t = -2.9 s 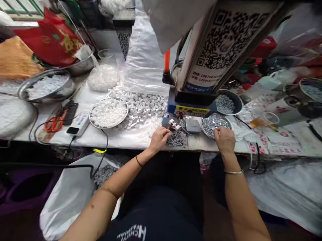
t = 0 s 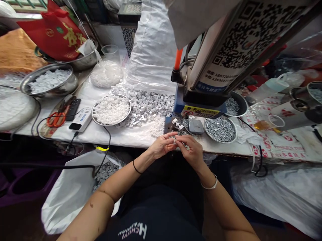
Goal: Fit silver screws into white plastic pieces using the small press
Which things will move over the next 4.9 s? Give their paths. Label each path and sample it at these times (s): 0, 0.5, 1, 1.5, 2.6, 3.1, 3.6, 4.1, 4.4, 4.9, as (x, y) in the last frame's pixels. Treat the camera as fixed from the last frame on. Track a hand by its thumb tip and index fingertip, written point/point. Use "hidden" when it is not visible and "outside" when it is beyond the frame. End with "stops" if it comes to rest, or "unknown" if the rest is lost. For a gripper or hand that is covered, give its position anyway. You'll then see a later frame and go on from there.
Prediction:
white plastic piece: (175, 139) (175, 138) (178, 122) (178, 122) (180, 122) hidden hidden hidden hidden hidden
silver screw: hidden hidden hidden hidden hidden (214, 132) (213, 130) (184, 138) (177, 138) (176, 137)
left hand: (176, 139)/(177, 133) (176, 141)/(178, 134) (176, 120)/(178, 118) (179, 125)/(180, 118) (183, 122)/(180, 127) (171, 119)/(171, 121) (175, 138)/(174, 139) (175, 136)/(172, 134) (176, 137)/(173, 135) (173, 134)/(175, 134)
right hand: (177, 142)/(174, 140) (175, 147)/(173, 145) (181, 122)/(179, 121) (179, 124)/(176, 125) (183, 129)/(183, 128) (215, 132)/(216, 133) (214, 133)/(212, 130) (186, 140)/(185, 137) (179, 140)/(177, 138) (178, 140)/(175, 137)

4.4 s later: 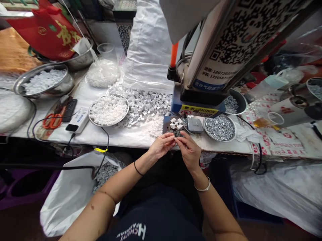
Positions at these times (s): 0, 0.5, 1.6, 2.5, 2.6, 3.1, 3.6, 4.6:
white plastic piece: hidden hidden (174, 137) (177, 122) (177, 121) (177, 121) (179, 122) (178, 119)
left hand: (174, 137)/(172, 135) (172, 134)/(174, 134) (173, 136)/(175, 136) (177, 127)/(176, 116) (178, 126)/(177, 116) (178, 123)/(179, 118) (179, 124)/(180, 121) (179, 115)/(178, 119)
right hand: (178, 140)/(176, 137) (177, 140)/(174, 137) (177, 139)/(174, 136) (180, 122)/(179, 121) (179, 122)/(178, 121) (180, 123)/(175, 122) (199, 136)/(191, 126) (180, 117)/(181, 118)

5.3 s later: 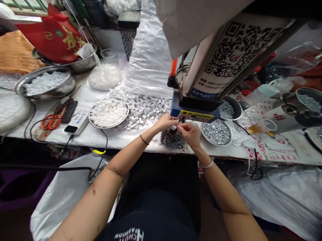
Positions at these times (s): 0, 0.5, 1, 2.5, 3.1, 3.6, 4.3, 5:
silver screw: hidden hidden hidden hidden (211, 134) (214, 133) (175, 139) (177, 143)
left hand: (178, 122)/(177, 124) (179, 121)/(175, 125) (179, 123)/(176, 125) (179, 126)/(179, 125) (178, 140)/(173, 139) (171, 137)/(171, 137) (174, 140)/(172, 138) (153, 116)/(153, 118)
right hand: (178, 125)/(179, 126) (179, 123)/(181, 126) (179, 127)/(179, 128) (178, 132)/(177, 133) (210, 133)/(213, 133) (213, 133)/(212, 133) (175, 140)/(176, 139) (178, 146)/(177, 143)

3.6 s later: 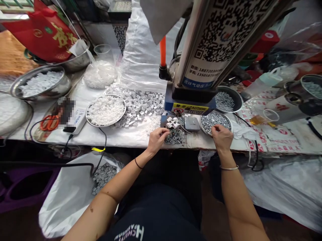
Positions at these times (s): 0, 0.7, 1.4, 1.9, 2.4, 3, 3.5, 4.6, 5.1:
silver screw: (214, 127) (173, 134) (176, 138) (171, 132) hidden hidden hidden hidden hidden
white plastic piece: hidden hidden (151, 112) (169, 135) (170, 136) (174, 119) (173, 120) (176, 121) (120, 159)
left hand: (169, 132)/(170, 132) (172, 136)/(171, 134) (151, 113)/(151, 114) (168, 133)/(169, 132) (169, 135)/(169, 135) (173, 126)/(171, 116) (175, 124)/(174, 116) (178, 124)/(176, 121) (122, 159)/(122, 158)
right hand: (213, 127)/(212, 127) (173, 135)/(174, 134) (176, 142)/(176, 138) (173, 133)/(171, 131) (172, 143)/(167, 138) (176, 119)/(174, 119) (176, 122)/(170, 121) (186, 137)/(182, 133) (200, 142)/(198, 137)

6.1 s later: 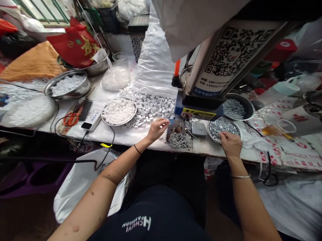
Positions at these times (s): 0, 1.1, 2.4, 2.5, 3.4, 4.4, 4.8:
small white plastic insert: (169, 122) (183, 126) hidden hidden hidden hidden hidden
silver screw: (220, 133) (203, 137) (191, 146) (191, 145) (184, 143) (187, 144) (192, 144)
left hand: (169, 124)/(170, 124) (183, 129)/(185, 126) (175, 141)/(174, 143) (175, 140)/(175, 142) (177, 141)/(178, 137) (176, 140)/(177, 141) (180, 142)/(183, 141)
right hand: (221, 134)/(220, 133) (206, 139)/(204, 135) (191, 146)/(191, 144) (192, 146)/(192, 143) (184, 143)/(183, 144) (187, 141)/(185, 143) (191, 144)/(191, 144)

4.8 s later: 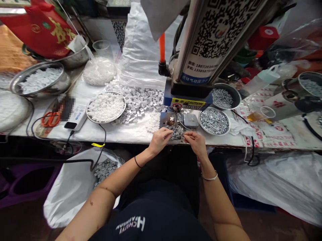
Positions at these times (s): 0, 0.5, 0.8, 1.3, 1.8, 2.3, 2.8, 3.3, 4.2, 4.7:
silver screw: (185, 135) (177, 129) (165, 132) (172, 130) (172, 130) (169, 129) (179, 137) (178, 139) (174, 129) (174, 131)
white plastic piece: hidden hidden hidden hidden hidden hidden hidden (149, 108) (170, 132) (171, 133)
left hand: (172, 134)/(175, 133) (161, 132)/(164, 131) (161, 132)/(163, 131) (170, 131)/(172, 130) (170, 130)/(169, 127) (168, 129)/(171, 125) (146, 99)/(141, 93) (150, 112)/(153, 110) (170, 128)/(171, 126) (170, 130)/(170, 129)
right hand: (184, 135)/(184, 135) (179, 129)/(176, 127) (168, 134)/(164, 131) (173, 130)/(173, 129) (173, 130)/(173, 129) (170, 131)/(169, 130) (180, 139)/(180, 136) (179, 140)/(180, 138) (175, 131)/(173, 129) (176, 133)/(174, 131)

